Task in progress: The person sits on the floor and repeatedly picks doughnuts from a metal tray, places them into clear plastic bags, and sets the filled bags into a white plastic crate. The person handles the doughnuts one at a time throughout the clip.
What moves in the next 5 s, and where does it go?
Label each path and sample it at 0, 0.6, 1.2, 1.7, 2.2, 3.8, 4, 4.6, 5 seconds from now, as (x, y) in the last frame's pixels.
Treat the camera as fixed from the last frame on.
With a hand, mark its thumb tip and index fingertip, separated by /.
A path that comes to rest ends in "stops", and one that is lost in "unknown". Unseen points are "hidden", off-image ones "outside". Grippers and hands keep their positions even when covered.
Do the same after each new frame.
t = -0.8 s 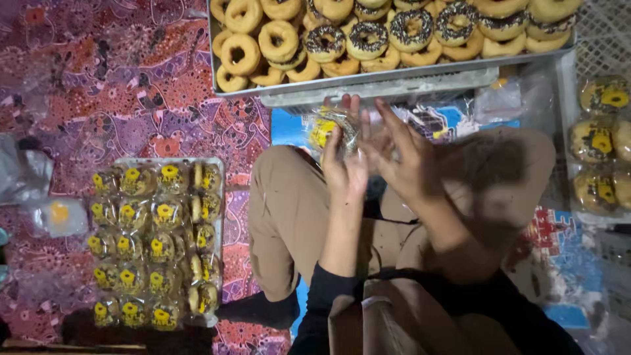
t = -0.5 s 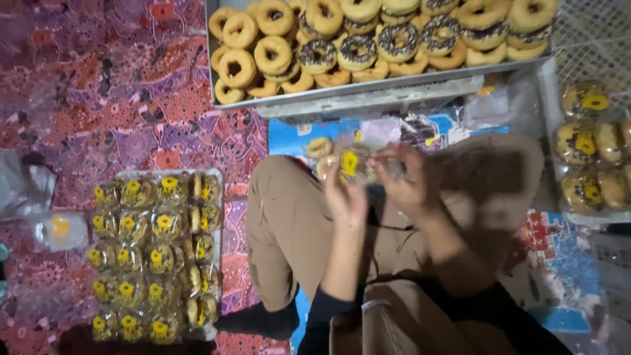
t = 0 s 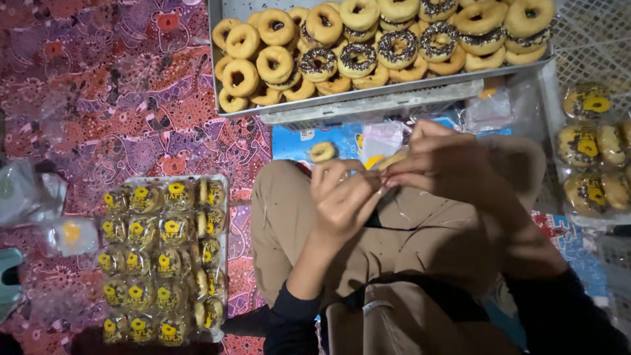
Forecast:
doughnut in a clear bag with yellow logo: (391, 162) (307, 196) (322, 165) (334, 169) stops
chocolate sprinkle doughnut: (480, 17) (480, 17) (480, 17) (480, 17) (480, 17) (480, 17) (480, 17) outside (414, 137)
clear plastic bag with yellow logo: hidden hidden hidden hidden hidden (384, 128) (420, 119) (367, 127) (374, 130)
plain golden doughnut: hidden hidden hidden (360, 148) (374, 164) hidden hidden hidden hidden
left hand: (389, 188)/(379, 182) (290, 168)/(293, 167) (311, 169)/(297, 166) (332, 167)/(322, 136) (320, 149)/(305, 142) (404, 133)/(397, 128) (408, 131)/(398, 118) (336, 116)/(343, 109) (339, 129)/(355, 112)
right hand: (394, 193)/(393, 178) (350, 185)/(339, 151) (326, 163)/(337, 147) (361, 145)/(367, 140) (377, 162)/(382, 157) (405, 153)/(400, 147) (426, 150)/(419, 134) (466, 9)/outside (417, 159)/(437, 127)

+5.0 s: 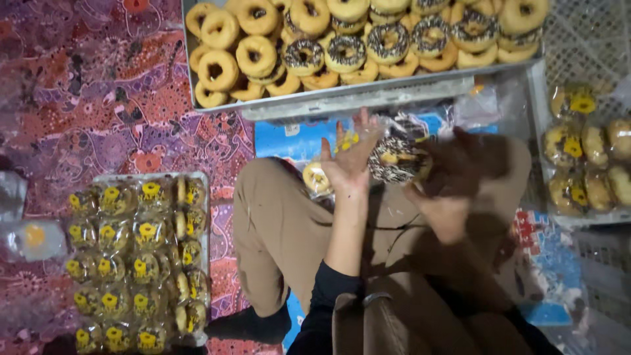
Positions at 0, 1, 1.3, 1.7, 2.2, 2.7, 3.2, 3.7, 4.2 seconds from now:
doughnut in a clear bag with yellow logo: (317, 177) (317, 177) (317, 177) (317, 177) (317, 177) (317, 177) (317, 177) (317, 177) (318, 196)
chocolate sprinkle doughnut: (397, 160) (337, 179) (336, 186) (302, 179) (407, 242) (329, 226) (300, 204) (324, 184) (316, 178)
clear plastic bag with yellow logo: (357, 138) (291, 160) (313, 171) (298, 178) (409, 221) (333, 211) (302, 204) (325, 185) (317, 179)
left hand: (322, 138)/(338, 120) (306, 162)/(308, 119) (321, 186)/(329, 139) (303, 176)/(297, 146) (384, 193)/(380, 183) (326, 203)/(321, 188) (281, 203)/(282, 206) (322, 185)/(296, 181) (317, 189)/(304, 180)
right hand: (401, 174)/(421, 141) (364, 186)/(393, 134) (372, 181)/(397, 146) (344, 189)/(356, 148) (428, 180)/(424, 141) (382, 194)/(374, 176) (322, 196)/(322, 198) (328, 184)/(341, 166) (318, 196)/(325, 172)

